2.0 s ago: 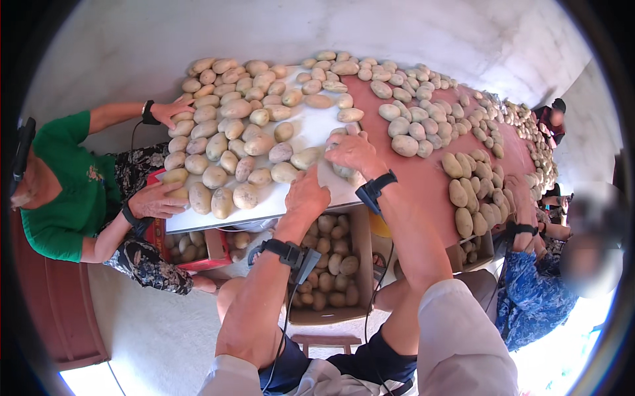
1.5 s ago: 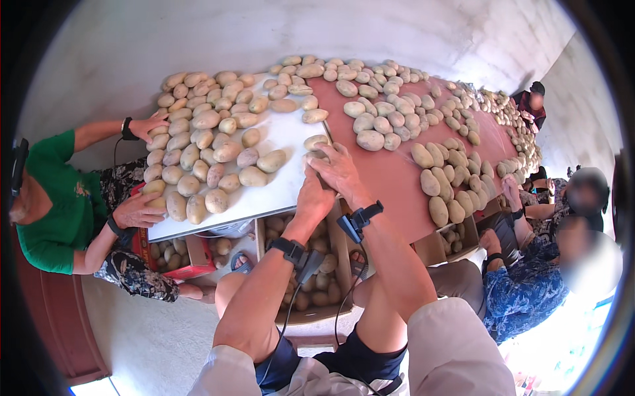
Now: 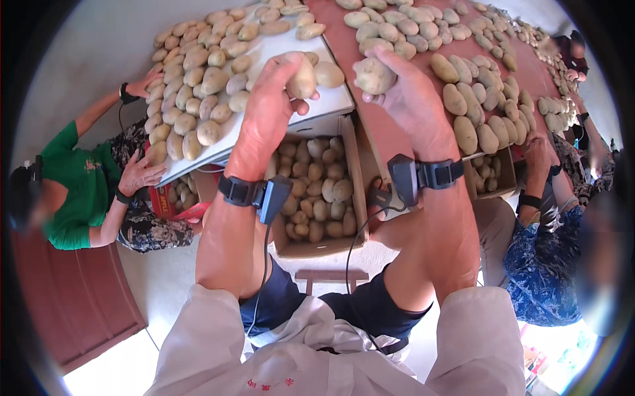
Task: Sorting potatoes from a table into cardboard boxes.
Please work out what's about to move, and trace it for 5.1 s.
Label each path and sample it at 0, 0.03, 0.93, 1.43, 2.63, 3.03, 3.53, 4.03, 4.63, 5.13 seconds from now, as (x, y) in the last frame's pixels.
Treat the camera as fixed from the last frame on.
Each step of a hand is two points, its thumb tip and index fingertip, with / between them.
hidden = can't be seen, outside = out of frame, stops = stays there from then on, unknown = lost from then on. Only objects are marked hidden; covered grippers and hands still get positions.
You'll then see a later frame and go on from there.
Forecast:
large tan oval potato: (302, 77) (298, 78) (293, 119) (317, 168) (325, 166) stops
pinkish speckled potato: (373, 75) (372, 77) (296, 83) (296, 83) hidden hidden hidden (319, 122) (316, 133) (304, 126)
plump yellow potato: (328, 74) (328, 74) (328, 74) (328, 74) (323, 77) (330, 91) (340, 86) (349, 88) (348, 77) (335, 74)
left hand: (297, 63)/(305, 60) (289, 59)/(301, 58) (297, 89)/(307, 101) (317, 135)/(318, 144) (313, 92)/(302, 75) (315, 111)/(308, 90) (314, 122)/(308, 99) (328, 147)/(324, 125) (336, 109)/(342, 116) (327, 88)/(328, 100)
right hand: (384, 52)/(367, 52) (383, 51)/(367, 52) (342, 106)/(342, 97) (351, 96)/(350, 93) (323, 85)/(325, 54) (326, 95)/(329, 74) (330, 87)/(331, 85) (328, 71)/(332, 76) (349, 48)/(335, 63) (345, 38)/(335, 50)

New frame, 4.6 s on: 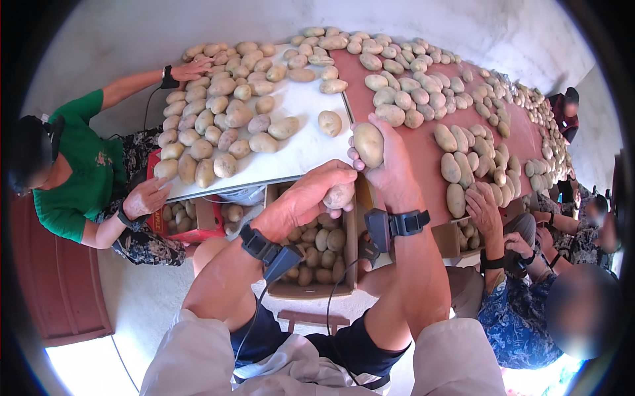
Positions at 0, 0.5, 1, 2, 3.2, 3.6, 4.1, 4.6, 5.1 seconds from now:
pinkish speckled potato: (338, 195) (331, 188) (325, 171) (317, 164) (310, 153) (318, 155) (313, 148) stops
plump yellow potato: (368, 145) (360, 142) (347, 126) (343, 119) (337, 116) (346, 119) (338, 118) stops
left hand: (353, 172)/(356, 178) (350, 153)/(347, 162) (327, 133)/(337, 139) (316, 127)/(325, 114) (326, 133)/(314, 113) (343, 141)/(326, 109) (342, 146)/(323, 111) (335, 147)/(324, 112) (336, 148)/(323, 113)
right hand: (372, 116)/(357, 127) (372, 107)/(361, 116) (371, 105)/(350, 97) (350, 132)/(347, 95) (351, 116)/(350, 95) (371, 114)/(356, 93) (363, 113)/(344, 91) (334, 125)/(344, 97) (356, 109)/(346, 99)

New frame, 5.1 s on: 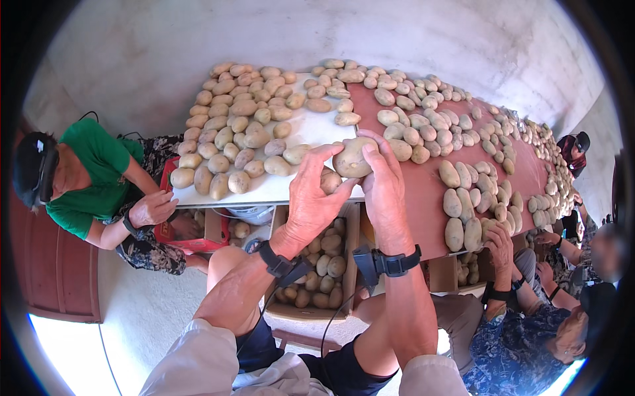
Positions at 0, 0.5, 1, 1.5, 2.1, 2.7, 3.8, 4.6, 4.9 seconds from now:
pinkish speckled potato: (330, 182) (330, 180) (331, 181) (333, 183) (341, 194) (329, 181) (334, 191) (305, 176) (314, 171)
plump yellow potato: (355, 157) (361, 157) (368, 158) (373, 163) (367, 168) (352, 156) (353, 170) (319, 118) (319, 118)
left hand: (349, 181)/(340, 147) (352, 180)/(341, 149) (355, 182)/(348, 154) (357, 184)/(353, 158) (364, 196)/(355, 150) (346, 181)/(340, 139) (356, 191)/(344, 155) (283, 153)/(304, 155) (281, 150)/(309, 152)
right hand: (370, 146)/(361, 135) (381, 145)/(369, 132) (388, 147)/(375, 133) (392, 149)/(377, 137) (379, 149)/(365, 142) (352, 171)/(364, 136) (353, 165)/(354, 154) (331, 156)/(326, 149) (312, 184)/(319, 159)

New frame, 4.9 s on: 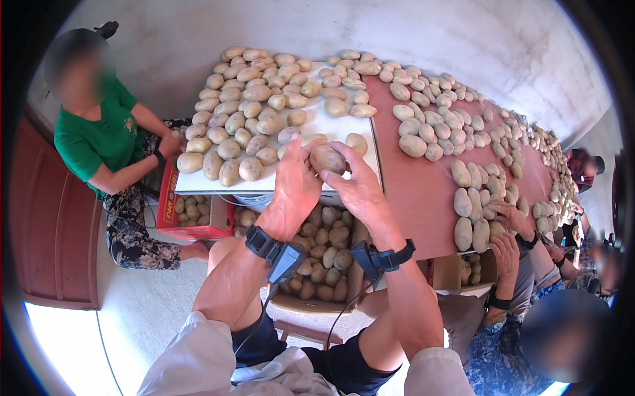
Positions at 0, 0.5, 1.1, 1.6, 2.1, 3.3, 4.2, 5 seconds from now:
pinkish speckled potato: (327, 160) (359, 158) (360, 170) (320, 126) (316, 100) stops
yellow-green oval potato: (356, 145) (356, 145) (356, 145) (355, 144) (354, 143) (352, 154) (331, 123) (325, 121)
left hand: (295, 137)/(323, 141) (327, 145)/(341, 147) (346, 162)/(347, 162) (318, 153)/(317, 147) (311, 152)/(314, 148) (344, 155)/(340, 144) (322, 160)/(327, 159) (279, 128)/(290, 121)
right hand: (326, 173)/(333, 148) (358, 144)/(354, 139) (375, 144)/(353, 161) (371, 120)/(359, 120) (350, 151)/(357, 132) (364, 143)/(355, 149) (341, 121)/(345, 121) (348, 160)/(350, 155)

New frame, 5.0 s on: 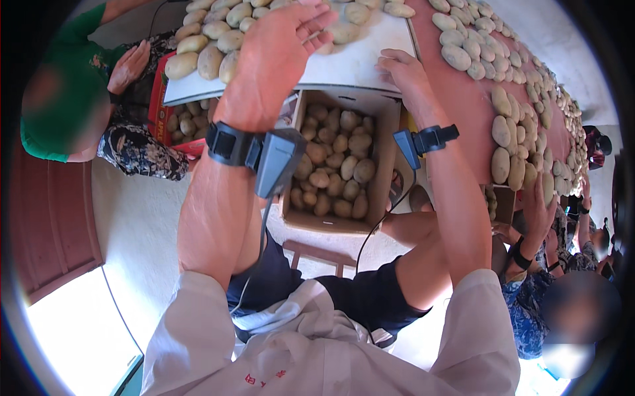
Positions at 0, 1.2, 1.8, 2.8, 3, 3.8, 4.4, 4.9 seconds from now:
pale greenish potato: (364, 170) (349, 173) (404, 38) (389, 19) stops
oblong yellow potato: hidden hidden hidden hidden hidden (330, 146) (362, 18) (362, 18)
left hand: (307, 4)/(319, 2) (290, 0)/outside outside outside outside outside outside (332, 4)/(343, 9)
right hand: (381, 59)/(381, 54) (350, 187)/(354, 172) (397, 54)/(409, 41) (333, 163)/(335, 149) (317, 190)/(318, 174) (333, 140)/(329, 140) (369, 54)/(368, 51) (407, 55)/(397, 50)

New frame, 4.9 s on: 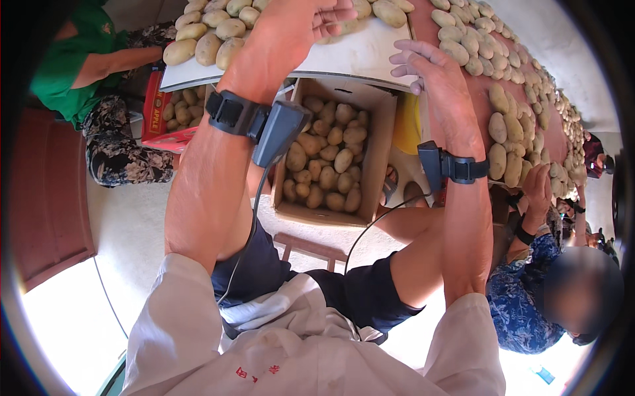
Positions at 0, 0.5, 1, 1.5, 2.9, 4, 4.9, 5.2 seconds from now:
oblong tan potato: (296, 156) (296, 156) (291, 150) (295, 153) (410, 62) (453, 71) stops
left hand: outside/(341, 2) (340, 113)/(337, 116) (303, 157)/(286, 157) (309, 165)/(288, 154) (398, 75)/(371, 55) (355, 114)/(357, 102) (300, 179)/(291, 169) (309, 172)/(309, 167)
right hand: (408, 54)/(396, 48) (443, 31)/(426, 30) (459, 30)/(434, 21) (470, 44)/(447, 28) (504, 68)/(492, 56) (522, 65)/(504, 54) (503, 74)/(487, 59) (507, 71)/(488, 54)

